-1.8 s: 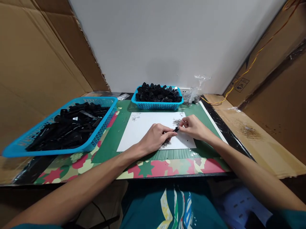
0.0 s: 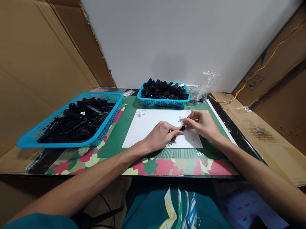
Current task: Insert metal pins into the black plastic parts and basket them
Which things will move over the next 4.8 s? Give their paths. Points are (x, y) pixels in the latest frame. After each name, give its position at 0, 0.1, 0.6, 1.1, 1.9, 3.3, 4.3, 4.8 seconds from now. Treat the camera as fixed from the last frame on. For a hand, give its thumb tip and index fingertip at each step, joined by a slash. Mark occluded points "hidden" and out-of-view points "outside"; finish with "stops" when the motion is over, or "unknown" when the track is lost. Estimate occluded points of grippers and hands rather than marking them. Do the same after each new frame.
long black plastic part: (181, 128) (182, 129) (171, 111) (172, 112) (176, 118) (184, 117) (184, 124) (183, 126)
thin metal pin tool: (190, 118) (191, 119) hidden hidden (185, 123) (189, 136) (188, 124) (190, 127)
left hand: (182, 132)/(179, 140) (182, 132)/(179, 139) (174, 113)/(173, 108) (176, 118)/(179, 119) (180, 124)/(180, 127) (187, 131)/(173, 119) (184, 125)/(179, 122) (184, 130)/(183, 126)
right hand: (182, 119)/(188, 122) (183, 119)/(189, 123) (186, 115)/(185, 120) (181, 130)/(181, 131) (178, 127)/(182, 128) (186, 127)/(183, 128) (187, 125)/(184, 122) (187, 128)/(188, 129)

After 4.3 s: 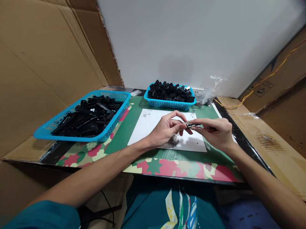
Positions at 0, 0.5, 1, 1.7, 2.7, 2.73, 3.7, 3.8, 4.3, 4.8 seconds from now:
long black plastic part: (190, 125) (188, 127) (190, 133) (187, 135) (189, 132) (189, 132) (186, 135) (186, 135) (187, 135) (190, 133)
thin metal pin tool: (194, 126) (195, 129) (196, 117) (193, 120) (192, 120) (191, 121) (191, 131) (191, 131) (192, 134) (199, 116)
left hand: (190, 126)/(185, 123) (189, 132)/(188, 128) (187, 138)/(185, 137) (188, 138)/(184, 139) (186, 138)/(183, 138) (186, 138)/(183, 138) (185, 137)/(184, 139) (185, 137)/(184, 139) (187, 138)/(184, 140) (189, 139)/(184, 140)
right hand: (193, 127)/(190, 124) (193, 130)/(193, 131) (190, 123)/(189, 124) (183, 127)/(189, 131) (191, 120)/(190, 125) (191, 122)/(190, 127) (192, 135)/(191, 137) (192, 135)/(191, 138) (193, 136)/(191, 139) (194, 119)/(193, 121)

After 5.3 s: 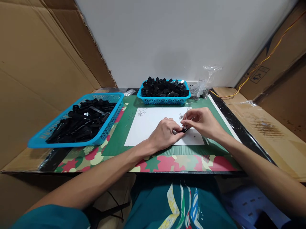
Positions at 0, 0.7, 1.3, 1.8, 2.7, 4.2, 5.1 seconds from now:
long black plastic part: (184, 130) (183, 129) (184, 124) (150, 82) hidden hidden hidden
long black plastic part: hidden hidden hidden hidden hidden (151, 100) (166, 109)
thin metal pin tool: (186, 114) (187, 115) (207, 93) (191, 108) (192, 105) (193, 119) (188, 119)
left hand: (184, 133)/(181, 136) (183, 133)/(181, 136) (179, 126)/(179, 123) (155, 81)/(154, 81) (126, 76)/(128, 83) (154, 91)/(151, 94) (174, 113)/(175, 109)
right hand: (178, 121)/(183, 124) (179, 122)/(186, 124) (202, 100)/(202, 102) (190, 109)/(191, 114) (194, 108)/(191, 111) (191, 124)/(194, 126) (186, 120)/(186, 123)

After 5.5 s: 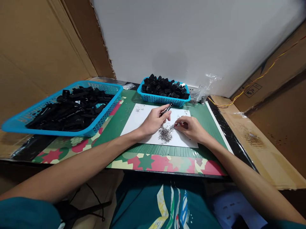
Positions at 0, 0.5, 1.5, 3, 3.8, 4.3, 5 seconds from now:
long black plastic part: (165, 110) (167, 113) (171, 119) (169, 118) (176, 110) (180, 113) (179, 118)
thin metal pin tool: (176, 125) (177, 124) hidden hidden (193, 127) (189, 136) (188, 139)
left hand: (172, 112)/(174, 106) (173, 114)/(174, 106) (182, 121)/(179, 125) (182, 118)/(178, 122) (179, 116)/(176, 101) (182, 127)/(184, 116) (180, 131)/(180, 118)
right hand: (175, 127)/(174, 127) (176, 126)/(176, 127) (179, 120)/(179, 121) (182, 119)/(181, 119) (187, 116)/(185, 118) (183, 125)/(179, 127) (183, 127)/(177, 129)

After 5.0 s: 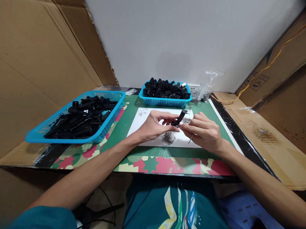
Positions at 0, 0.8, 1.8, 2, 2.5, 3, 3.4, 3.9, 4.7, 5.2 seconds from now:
long black plastic part: (180, 118) (181, 121) (184, 120) (184, 122) (183, 123) (181, 129) (181, 132) (182, 132) (180, 132) (190, 133)
thin metal pin tool: (190, 139) (187, 141) (190, 138) (191, 134) (192, 129) (191, 126) (189, 128) (189, 129) (187, 130) (195, 110)
left hand: (182, 131)/(181, 119) (181, 134)/(182, 123) (181, 128)/(184, 128) (180, 123)/(184, 131) (185, 128)/(184, 116) (184, 133)/(182, 130) (183, 136)/(182, 133) (183, 136)/(181, 134) (184, 135)/(181, 134) (187, 136)/(186, 132)
right hand: (184, 127)/(178, 130) (183, 129)/(176, 132) (183, 128)/(179, 130) (186, 125)/(181, 127) (188, 122)/(185, 126) (190, 128)/(186, 131) (185, 131)/(184, 135) (187, 132)/(187, 135) (187, 130)/(183, 134) (192, 112)/(191, 116)

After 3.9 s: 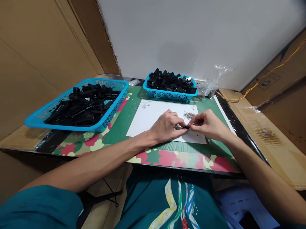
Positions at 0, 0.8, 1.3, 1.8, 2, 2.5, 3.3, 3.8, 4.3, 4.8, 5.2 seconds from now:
long black plastic part: (185, 127) (183, 127) (194, 128) (192, 126) (191, 127) (190, 128) (185, 106) (186, 109) (186, 109) (183, 104) (185, 106)
thin metal pin tool: (193, 123) (190, 125) (202, 105) (199, 112) (198, 113) (196, 113) hidden hidden hidden hidden hidden
left hand: (187, 130)/(184, 129) (187, 130)/(184, 129) (191, 131)/(190, 127) (189, 131)/(188, 128) (189, 131)/(188, 128) (188, 131)/(188, 130) (183, 109)/(179, 106) (184, 113)/(182, 109) (185, 114)/(183, 110) (182, 110)/(185, 108) (183, 112)/(187, 112)
right hand: (191, 127)/(190, 130) (192, 125)/(187, 128) (199, 106)/(196, 110) (189, 112)/(194, 118) (189, 113)/(194, 119) (187, 117)/(194, 122) (200, 122)/(201, 125) (198, 124)/(199, 126) (196, 116)/(200, 120) (196, 116)/(197, 118) (195, 121)/(197, 121)

